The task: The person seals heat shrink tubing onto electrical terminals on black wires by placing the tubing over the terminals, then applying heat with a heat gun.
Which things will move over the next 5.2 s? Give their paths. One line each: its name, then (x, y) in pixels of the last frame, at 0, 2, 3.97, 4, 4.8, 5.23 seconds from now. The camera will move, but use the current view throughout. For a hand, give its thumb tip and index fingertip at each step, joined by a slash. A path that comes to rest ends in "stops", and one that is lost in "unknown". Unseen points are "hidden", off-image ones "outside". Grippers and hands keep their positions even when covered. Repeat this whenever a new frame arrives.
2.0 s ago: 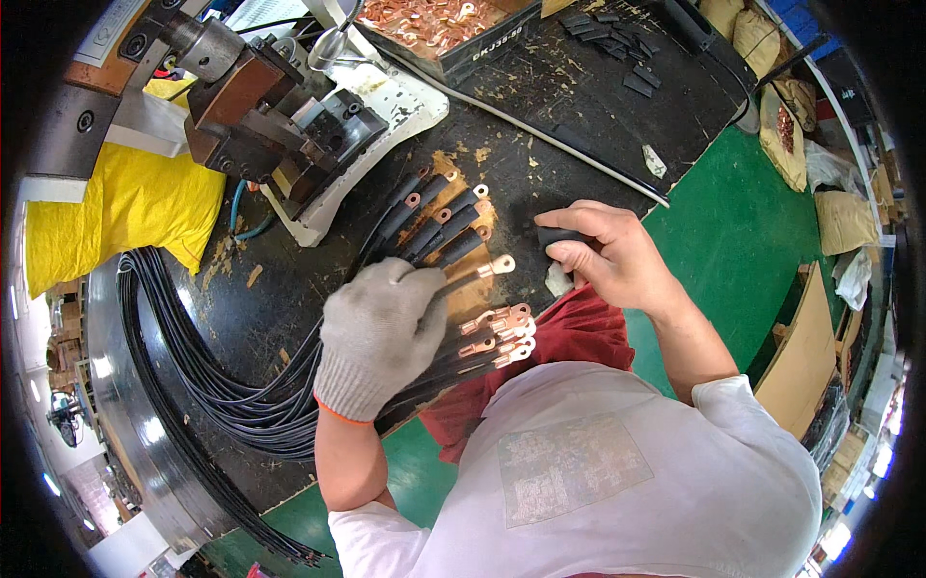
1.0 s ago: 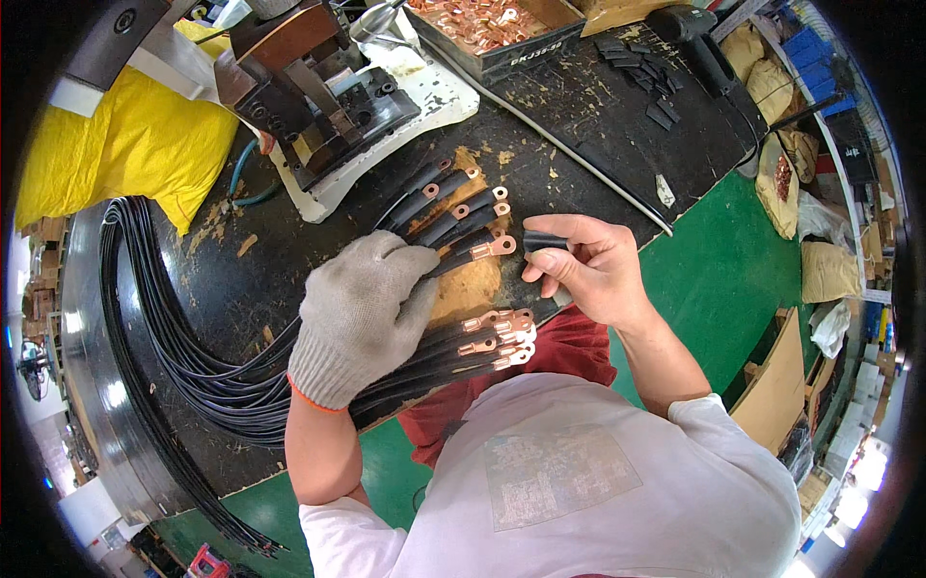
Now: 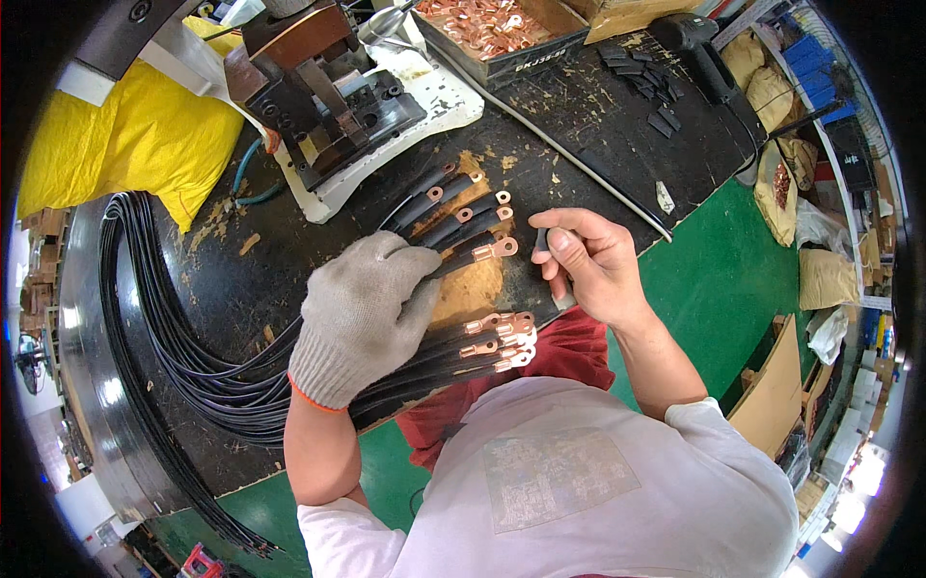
black heat shrink sleeve: (544, 240) (553, 249) (454, 203) stops
black heat shrink sleeve: hidden hidden (588, 133) (591, 130) (486, 233) (447, 259)
black wire with copper lug: (453, 262) (456, 263) (427, 220) stops
black wire with copper lug: hidden hidden (438, 335) (441, 335) (414, 265) (416, 277)
left hand: (428, 283)/(425, 265) (423, 284)/(426, 267) (404, 340)/(398, 318) (408, 350)/(402, 329) (387, 292)/(388, 271) (395, 297)/(395, 275)
right hand: (551, 228)/(529, 222) (540, 253)/(523, 233) (593, 146)/(594, 134) (595, 145)/(594, 133) (468, 251)/(448, 227) (433, 286)/(421, 253)

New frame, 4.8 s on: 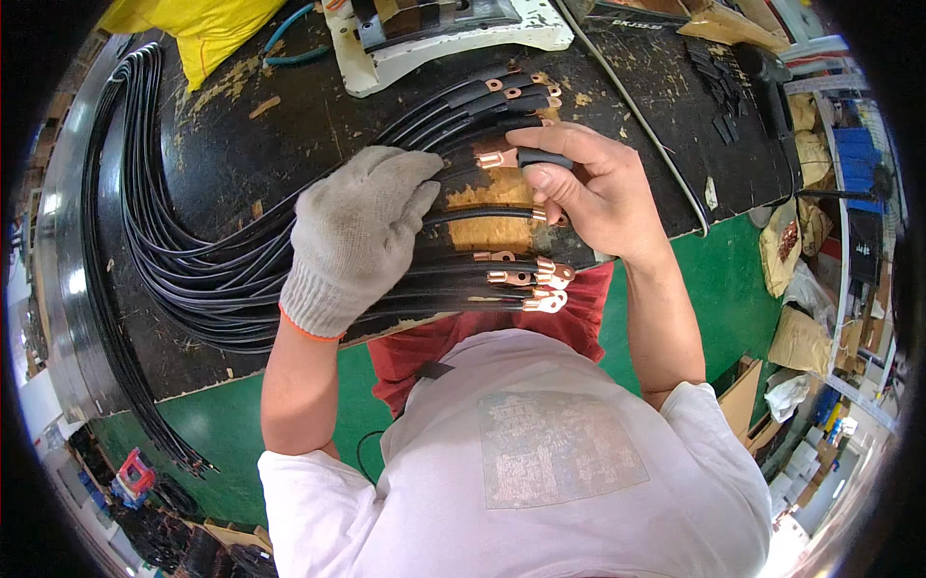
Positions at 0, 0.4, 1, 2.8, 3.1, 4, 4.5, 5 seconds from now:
black heat shrink sleeve: (544, 158) (494, 171) (464, 167) (523, 126) stops
black heat shrink sleeve: hidden hidden hidden (595, 188) (558, 189) (508, 142) (526, 150) (526, 150)
black heat shrink sleeve: hidden hidden hidden hidden hidden (722, 112) (724, 115) (610, 176)
black wire with copper lug: (457, 166) (454, 179) (440, 175) (493, 132) stops
black wire with copper lug: (485, 212) (485, 212) hidden (503, 182) (503, 187) (477, 150) (490, 158) (490, 158)
black wire with copper lug: hidden hidden hidden hidden hidden hidden (477, 248) (482, 179)
left hand: (418, 186)/(426, 164) (425, 195)/(434, 170) (405, 195)/(414, 165) (462, 202)/(466, 175) (459, 203)/(471, 174) (446, 170)/(445, 143) (437, 257)/(438, 235) (436, 201)/(436, 174)
right hand: (527, 166)/(510, 137) (473, 193)/(470, 154) (481, 189)/(491, 136) (574, 190)/(564, 166) (536, 200)/(524, 167) (715, 116)/(721, 116) (721, 115)/(720, 110) (589, 185)/(580, 152)

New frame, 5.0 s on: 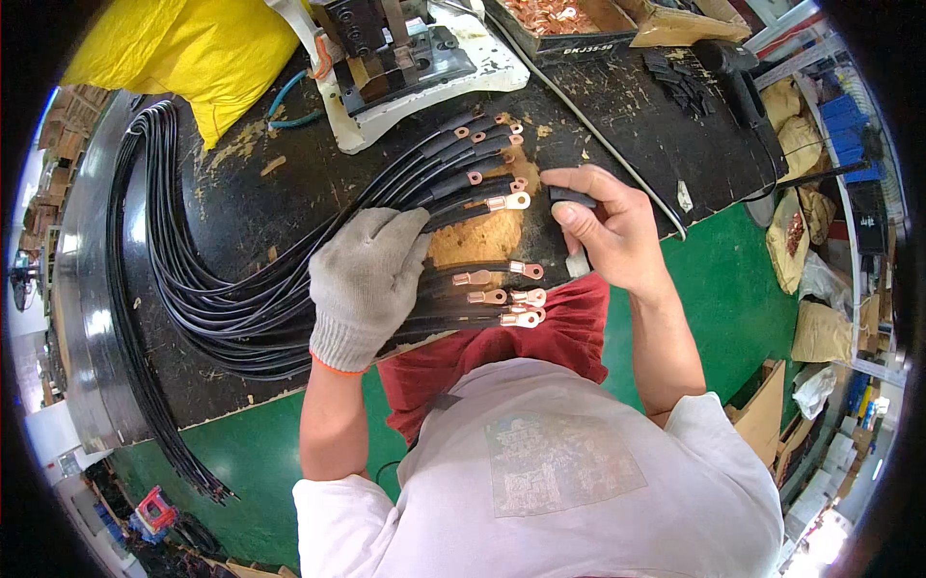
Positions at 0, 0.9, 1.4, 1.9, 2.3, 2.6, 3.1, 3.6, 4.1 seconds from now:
black heat shrink sleeve: (572, 197) (496, 217) (469, 222) hidden hidden hidden hidden hidden hidden
black heat shrink sleeve: hidden hidden hidden hidden (700, 76) (683, 93) (642, 131) (580, 190) (582, 239)
black wire with copper lug: (457, 215) (452, 226) (430, 231) hidden hidden hidden hidden hidden hidden
black wire with copper lug: hidden hidden hidden hidden hidden hidden hidden (474, 293) (484, 255)
left hand: (420, 239)/(418, 215) (421, 246)/(420, 221) (404, 248)/(405, 225) (412, 256)/(404, 238) (431, 280)/(420, 264) (423, 273)/(423, 258) (409, 287)/(406, 285) (443, 294)/(436, 273) (467, 262)/(462, 248)
right hand: (552, 207)/(542, 179) (479, 237)/(475, 210) (480, 241)/(478, 192) (693, 104)/(694, 94) (695, 83)/(698, 75) unknown

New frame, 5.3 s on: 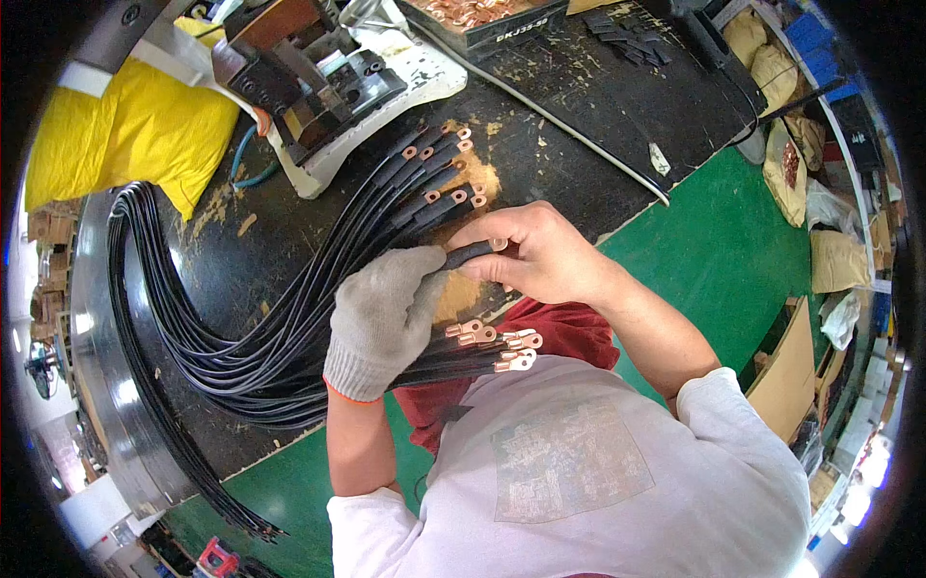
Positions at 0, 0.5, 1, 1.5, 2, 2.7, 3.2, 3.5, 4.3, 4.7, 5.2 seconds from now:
black heat shrink sleeve: (469, 253) (450, 232) stops
black heat shrink sleeve: hidden (663, 46) (676, 51) (509, 241) (498, 250) (448, 279) (439, 284) (432, 281) (458, 235) stops
black heat shrink sleeve: hidden hidden hidden hidden hidden hidden hidden hidden (521, 218) (537, 247) (467, 268)
black wire with copper lug: (441, 264) (400, 258) (418, 250) stops
black wire with copper lug: hidden hidden (422, 342) (405, 288) (416, 287) (419, 295) (411, 299) (403, 302) (423, 257) stops
black wire with copper lug: hidden hidden hidden hidden hidden hidden hidden hidden (446, 326) (429, 280) (420, 286)
left hand: (437, 278)/(435, 257) (382, 289)/(377, 279) (396, 348)/(392, 325) (382, 315)/(373, 302) (387, 316)/(376, 305) (393, 321)/(384, 308) (390, 321)/(382, 308) (385, 324)/(378, 313) (406, 344)/(405, 321) (383, 309)/(377, 293) (389, 310)/(384, 293)
right hand: (466, 270)/(454, 244) (659, 46)/(664, 46) (676, 54)/(674, 45) (494, 263)/(476, 225) (475, 270)/(456, 244) (433, 303)/(407, 277) (423, 305)/(408, 280) (425, 307)/(410, 278) (526, 225)/(507, 206) (520, 265)/(503, 245) (459, 287)/(443, 260)

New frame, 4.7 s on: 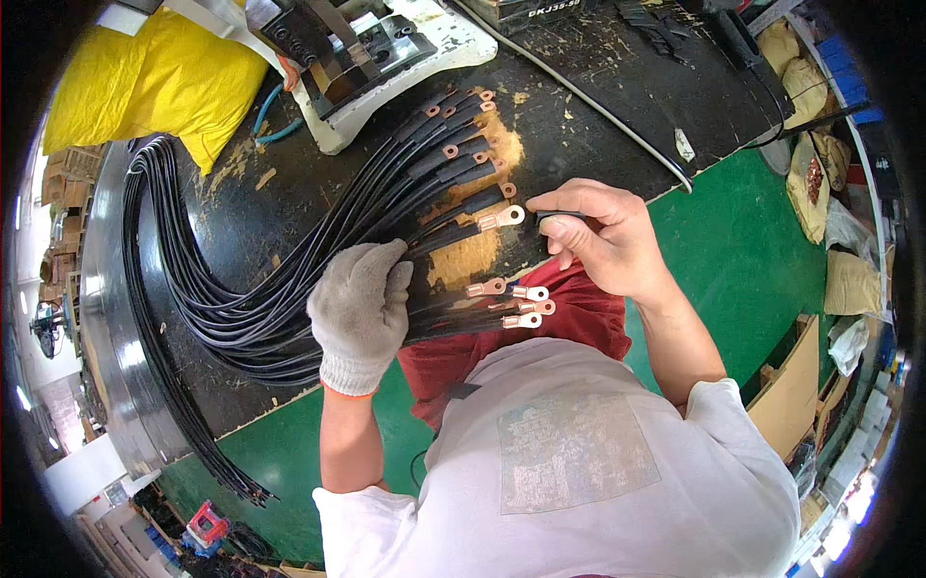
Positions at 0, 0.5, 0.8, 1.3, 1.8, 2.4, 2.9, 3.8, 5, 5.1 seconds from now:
black heat shrink sleeve: (560, 215) (488, 229) (488, 228) (480, 201) stops
black heat shrink sleeve: hidden hidden hidden hidden (682, 42) (568, 220) (464, 257) (436, 241) (445, 234) (445, 234)
black wire with copper lug: (449, 237) (438, 243) (443, 240) (439, 216) (450, 218) (450, 218) (450, 218) (450, 218) (450, 218) hidden
black wire with copper lug: hidden hidden hidden hidden (445, 304) (433, 262) (430, 267) (408, 257) (426, 241) (426, 241)
left hand: (399, 263)/(394, 245) (404, 265)/(400, 247) (406, 263)/(404, 245) (387, 238)/(381, 220) (431, 332)/(443, 309) (413, 278)/(413, 252) (421, 287)/(422, 252) (358, 220)/(352, 197) (452, 296)/(453, 276) (439, 286)/(445, 259)
right hand: (543, 229)/(527, 208) (478, 246)/(464, 218) (479, 251)/(478, 221) (666, 36)/(672, 29) (689, 39)/(687, 40) (547, 234)/(537, 198) (458, 277)/(438, 240) (729, 29)/(733, 31) (680, 52)/(686, 52) (676, 64)/(670, 58)

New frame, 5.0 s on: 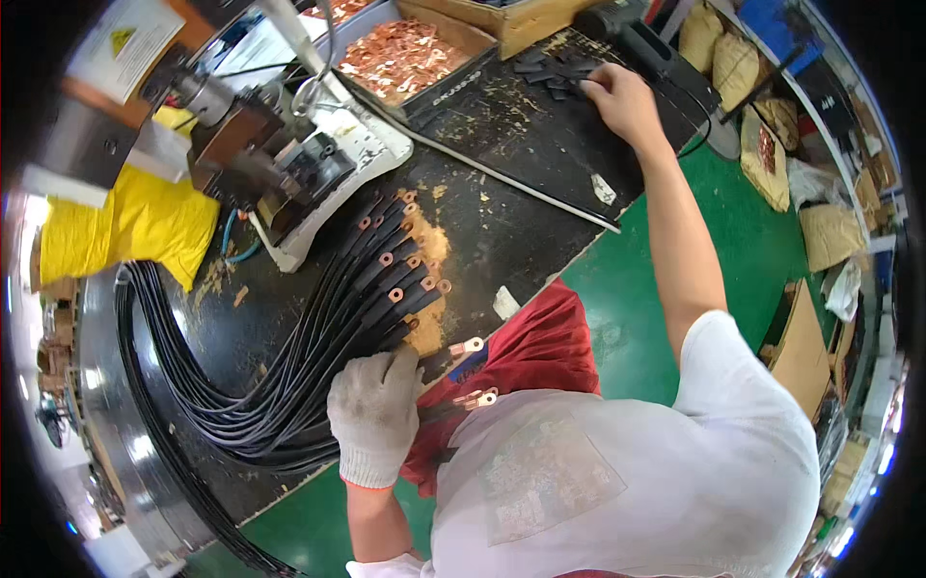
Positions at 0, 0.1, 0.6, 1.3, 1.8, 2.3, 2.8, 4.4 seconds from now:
black heat shrink sleeve: (582, 87) (571, 98) (487, 294) (481, 298) (454, 314) (435, 327) (436, 324) (442, 343)
black wire with copper lug: (434, 367) (419, 356) (410, 336) (412, 335) (418, 337) (414, 340) (410, 341) (411, 360)
left hand: (411, 376)/(407, 360) (398, 371)/(397, 348) (396, 354)/(388, 334) (399, 356)/(390, 334) (401, 363)/(396, 334) (403, 359)/(396, 334) (400, 354)/(393, 336) (398, 393)/(388, 366)
right hand: (582, 82)/(590, 78) (571, 104)/(567, 98) (480, 311)/(462, 288) (472, 308)/(453, 285) (447, 332)/(431, 315) (432, 327)/(422, 310) (462, 343)/(442, 301) (496, 334)/(479, 309)

